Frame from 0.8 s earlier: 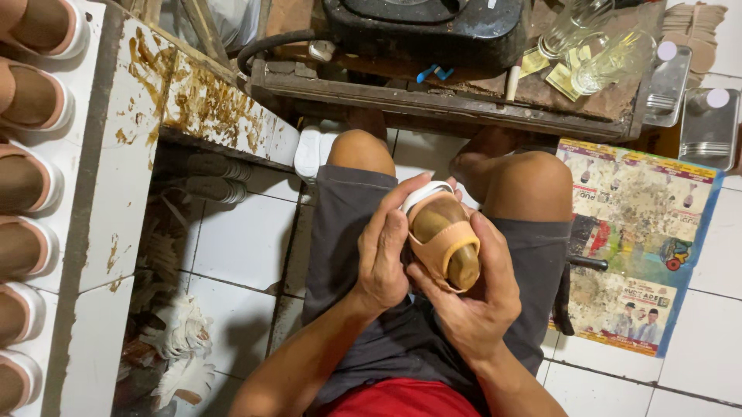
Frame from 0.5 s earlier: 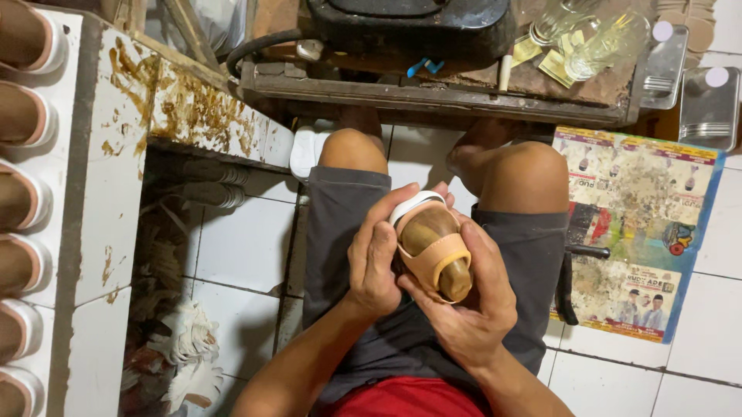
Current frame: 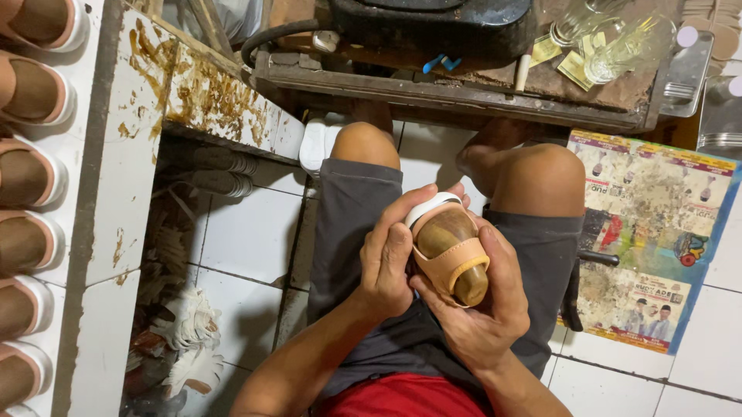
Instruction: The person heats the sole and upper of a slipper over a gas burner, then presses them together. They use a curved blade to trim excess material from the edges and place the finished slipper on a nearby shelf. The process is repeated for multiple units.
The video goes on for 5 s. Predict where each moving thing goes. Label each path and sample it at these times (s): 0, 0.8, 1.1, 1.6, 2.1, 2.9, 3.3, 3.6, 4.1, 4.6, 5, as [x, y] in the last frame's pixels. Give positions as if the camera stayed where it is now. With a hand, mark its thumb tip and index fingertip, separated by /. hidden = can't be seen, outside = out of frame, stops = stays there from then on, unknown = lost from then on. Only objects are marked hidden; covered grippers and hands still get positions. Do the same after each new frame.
peach sandal with white sole on a wooden last: [448, 249] [434, 261] [432, 264] [438, 266] [447, 273] [452, 273] [453, 274] [463, 271] [497, 301] [470, 371] [462, 373]
left hand: [398, 225]/[431, 189] [385, 243]/[420, 207] [384, 245]/[419, 214] [387, 246]/[422, 213] [397, 258]/[431, 220] [405, 254]/[436, 227] [406, 258]/[434, 228] [392, 237]/[412, 187] [443, 317]/[476, 260] [440, 333]/[475, 322] [428, 331]/[452, 335]
right hand: [413, 279]/[484, 230] [400, 291]/[468, 242] [400, 295]/[465, 246] [405, 296]/[467, 245] [411, 297]/[472, 245] [412, 298]/[472, 245] [420, 300]/[476, 247] [434, 297]/[493, 252] [480, 336]/[469, 335] [491, 384]/[503, 337] [471, 372]/[494, 334]

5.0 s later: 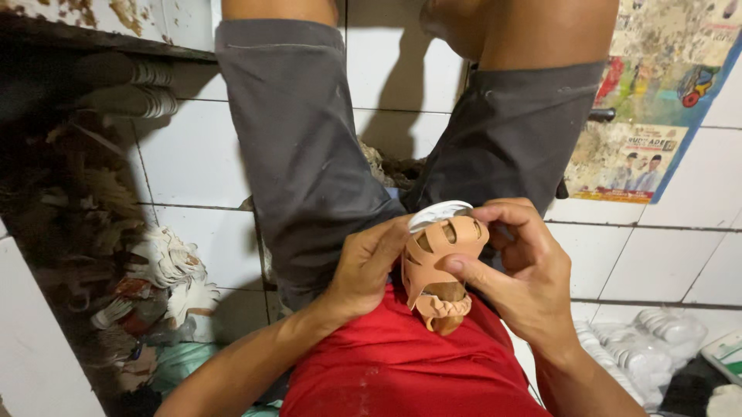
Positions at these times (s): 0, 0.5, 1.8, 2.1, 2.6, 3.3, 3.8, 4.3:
peach sandal with white sole on a wooden last: [443, 264] [438, 269] [451, 51] outside outside [414, 161] [422, 196] [442, 161]
left hand: [402, 227]/[430, 225] [409, 260]/[425, 232] [449, 103]/outside [483, 25]/outside outside [395, 143]/[415, 61] [434, 217]/[438, 128] [485, 202]/[459, 98]
right hand: [452, 262]/[476, 217] [438, 261]/[473, 211] [425, 172]/[463, 98] [490, 28]/outside [494, 24]/outside [462, 198]/[479, 118] [474, 178]/[468, 138] [458, 237]/[504, 134]

